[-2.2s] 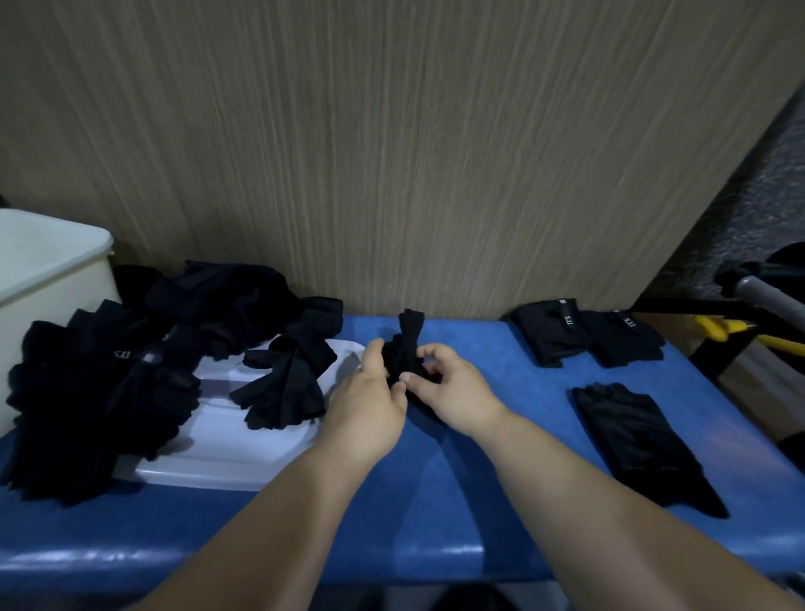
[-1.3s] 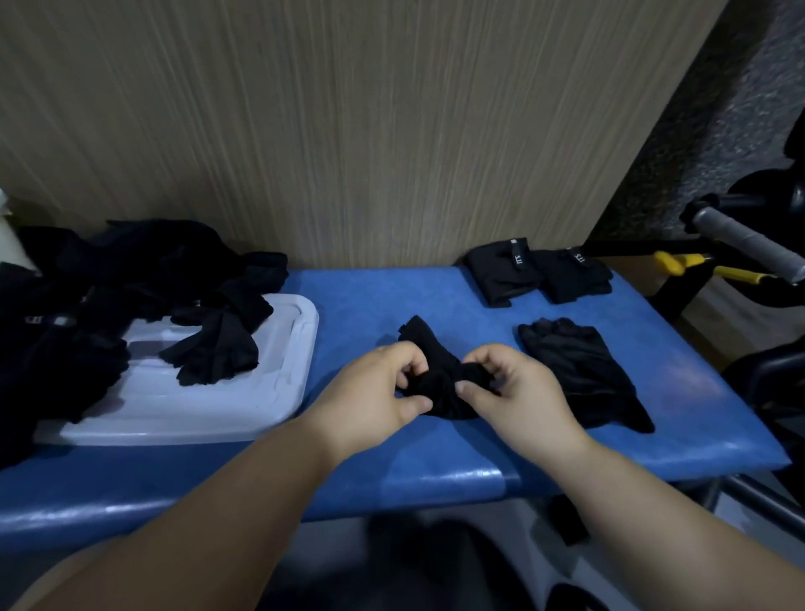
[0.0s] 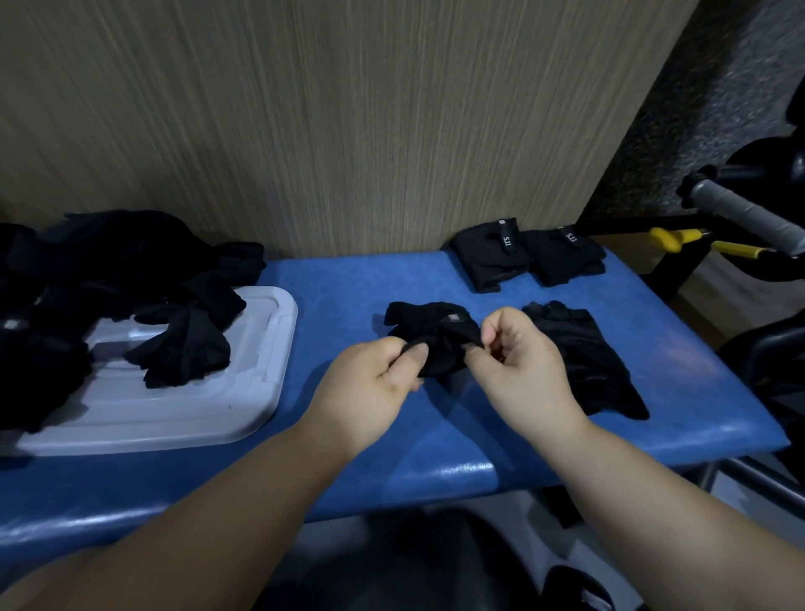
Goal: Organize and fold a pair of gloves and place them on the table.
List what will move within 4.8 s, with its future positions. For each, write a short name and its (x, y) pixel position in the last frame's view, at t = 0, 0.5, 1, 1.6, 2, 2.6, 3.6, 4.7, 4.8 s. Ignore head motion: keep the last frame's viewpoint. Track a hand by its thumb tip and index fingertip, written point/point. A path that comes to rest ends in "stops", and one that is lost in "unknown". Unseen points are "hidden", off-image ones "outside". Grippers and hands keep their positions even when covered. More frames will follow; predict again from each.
black fingerless glove: (436, 335) (437, 335) (440, 333) (416, 351) (430, 361) (429, 376) (423, 389) (443, 374) (444, 374)
black fingerless glove: (591, 359) (591, 359) (591, 359) (591, 359) (591, 359) (591, 359) (591, 359) (545, 360) (527, 364)
left hand: (418, 342)/(406, 381) (420, 356)/(410, 347) (428, 368)/(439, 357) (394, 333)/(412, 327) (429, 331)/(430, 327) (400, 347)/(386, 325) (400, 349)/(393, 340) (428, 379)/(440, 360) (428, 379)/(440, 360)
right hand: (466, 348)/(488, 353) (433, 364)/(465, 345) (451, 360)/(461, 335) (459, 350)/(457, 324) (446, 357)/(441, 335) (459, 356)/(466, 328) (439, 390)/(425, 342) (548, 359)/(575, 343) (526, 354)/(550, 326)

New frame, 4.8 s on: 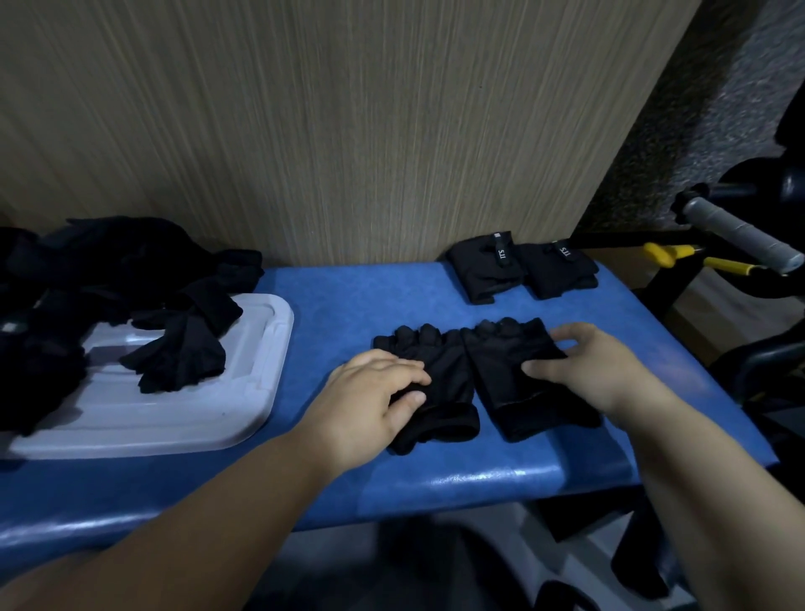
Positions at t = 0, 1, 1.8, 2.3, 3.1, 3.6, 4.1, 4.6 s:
black fingerless glove: (436, 384) (404, 423) (403, 438) (414, 441) (419, 443) (422, 433) (435, 391) (438, 377)
black fingerless glove: (518, 375) (450, 369) (431, 356) (421, 379) (422, 386) (427, 378) (434, 367) (440, 348)
left hand: (420, 389)/(433, 370) (409, 349)/(414, 373) (403, 350)/(395, 356) (391, 368)/(369, 337) (402, 394)/(409, 346) (373, 425)/(416, 399) (403, 393)/(413, 382) (408, 374)/(415, 338)
right hand: (518, 366)/(542, 338) (481, 360)/(494, 351) (448, 346)/(465, 322) (451, 363)/(464, 340) (448, 389)/(441, 345) (485, 404)/(455, 384) (463, 431)/(454, 392) (464, 362)/(471, 379)

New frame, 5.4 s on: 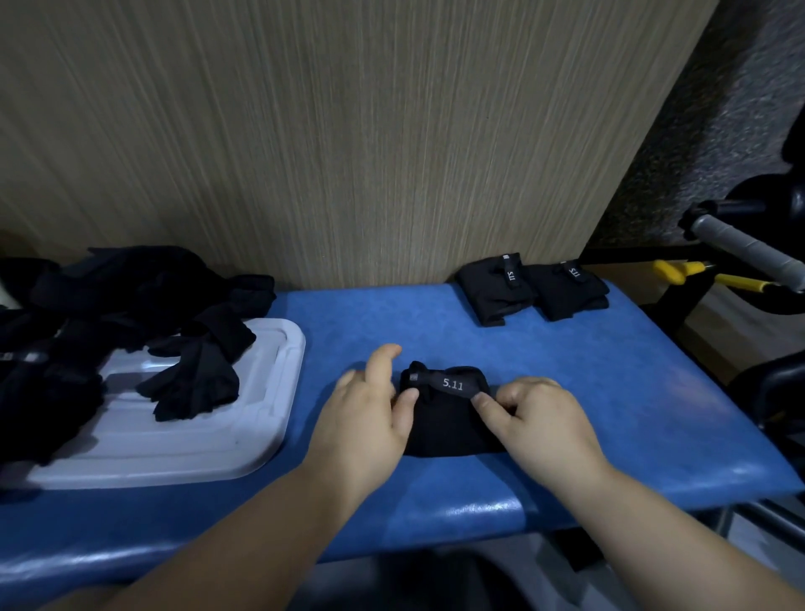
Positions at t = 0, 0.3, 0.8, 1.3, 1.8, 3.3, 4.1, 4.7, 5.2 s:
black fingerless glove: (447, 431) (459, 428) (442, 430) (413, 413) (413, 408) (422, 299) (426, 302) (439, 302) (432, 299)
black fingerless glove: (447, 412) (459, 411) (443, 414) (421, 403) (420, 396) (424, 290) (427, 293) (439, 292) (434, 292)
left hand: (408, 381)/(400, 337) (442, 427)/(450, 366) (442, 452)/(436, 370) (378, 374)/(368, 361) (411, 391)/(378, 371) (416, 293)/(404, 269) (416, 292)/(413, 263) (434, 293)/(425, 268) (425, 299)/(411, 272)
right hand: (477, 392)/(522, 430) (483, 398)/(474, 369) (460, 406)/(460, 356) (454, 406)/(467, 371) (436, 416)/(450, 370) (434, 276)/(456, 261) (436, 290)/(438, 262) (450, 293)/(451, 265) (451, 295)/(452, 266)

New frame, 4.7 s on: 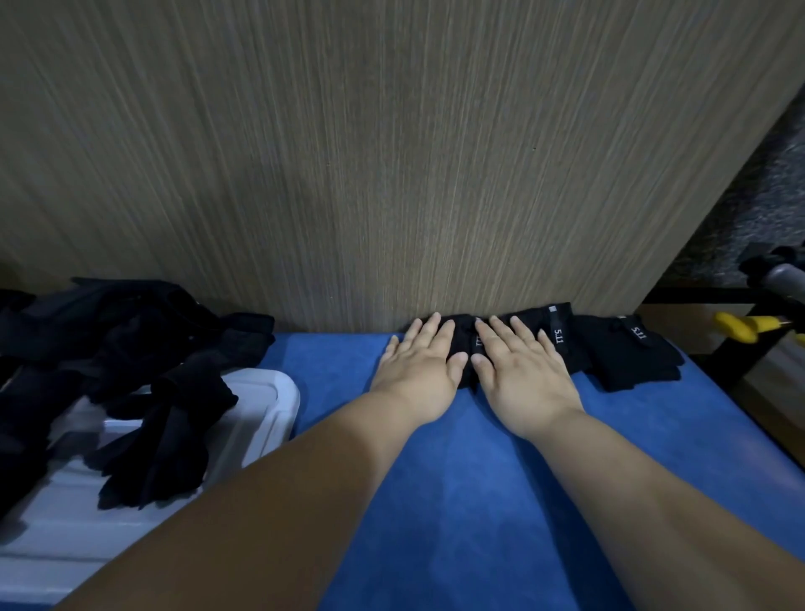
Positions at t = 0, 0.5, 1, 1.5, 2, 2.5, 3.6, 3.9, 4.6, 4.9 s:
black fingerless glove: (163, 437) (163, 437) (163, 437) (240, 415) (384, 495) (471, 508) (451, 523) (458, 513) (438, 496) (439, 503)
left hand: (458, 349)/(448, 316) (446, 356)/(432, 320) (279, 409)/(281, 374) (204, 453)/(216, 386) (332, 510)/(383, 462) (424, 511)/(444, 494) (416, 520)/(407, 523) (436, 580)/(444, 547) (412, 484)/(385, 506) (412, 492)/(382, 518)
right hand: (476, 350)/(479, 315) (477, 353)/(481, 316) (389, 439)/(387, 418) (264, 435)/(267, 416) (393, 492)/(379, 483) (486, 500)/(495, 514) (460, 556)/(486, 559) (504, 527)/(545, 552) (455, 535)/(494, 528) (451, 541)/(494, 519)

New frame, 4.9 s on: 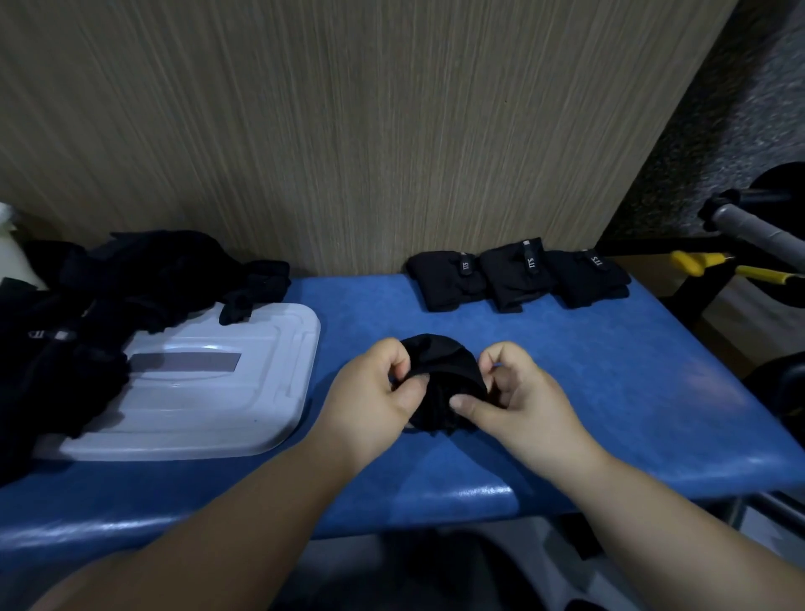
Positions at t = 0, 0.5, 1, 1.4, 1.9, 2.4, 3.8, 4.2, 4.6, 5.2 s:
black fingerless glove: (439, 380) (454, 380) (442, 380) (445, 403) (457, 407) (453, 403) (448, 415) (444, 413) (444, 414) (547, 384)
left hand: (419, 371)/(399, 382) (423, 349)/(403, 377) (403, 353)/(380, 339) (423, 367)/(397, 339) (420, 390)/(408, 349) (461, 444)/(457, 369) (438, 421)/(440, 362) (435, 421)/(425, 356) (424, 425)/(424, 368) (547, 393)/(546, 349)
right hand: (449, 401)/(479, 379) (499, 388)/(498, 378) (470, 391)/(487, 379) (463, 371)/(456, 376) (490, 400)/(483, 373) (473, 394)/(483, 360) (464, 401)/(449, 355) (459, 403)/(470, 344) (469, 392)/(481, 386) (584, 366)/(588, 338)

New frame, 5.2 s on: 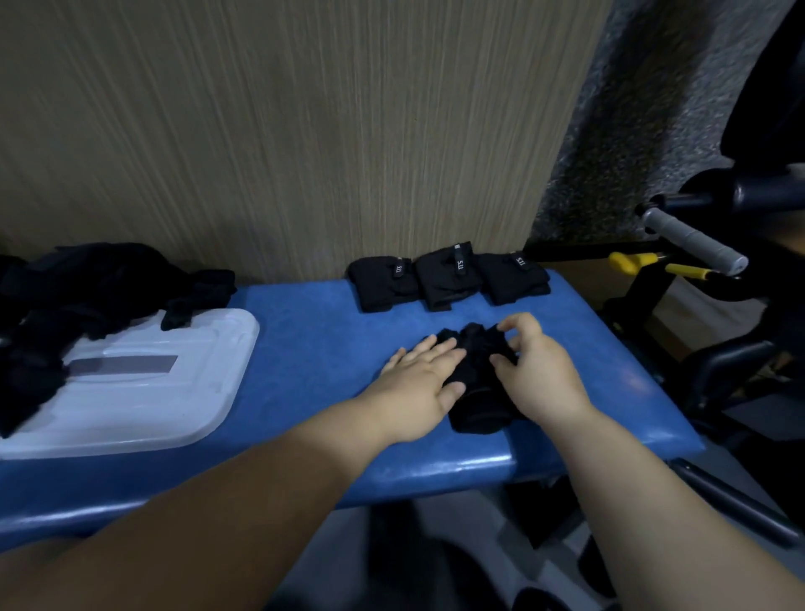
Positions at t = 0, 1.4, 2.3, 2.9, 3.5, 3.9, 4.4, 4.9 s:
black fingerless glove: (479, 377) (520, 366) stops
black fingerless glove: (204, 292) (204, 292) (205, 304) (304, 353) (339, 387) (370, 397) (369, 402) (366, 386)
left hand: (460, 380)/(463, 341) (202, 348)/(210, 335) (166, 328)/(154, 303) (270, 371)/(265, 341) (320, 409)/(332, 396) (342, 401)/(345, 384) (330, 391)/(339, 367) (335, 368)/(324, 329)
right hand: (494, 355)/(498, 330) (316, 384)/(310, 384) (214, 313)/(200, 311) (303, 344)/(297, 351) (345, 406)/(334, 381) (352, 379)/(340, 339) (357, 376)/(381, 374) (361, 336)/(365, 345)

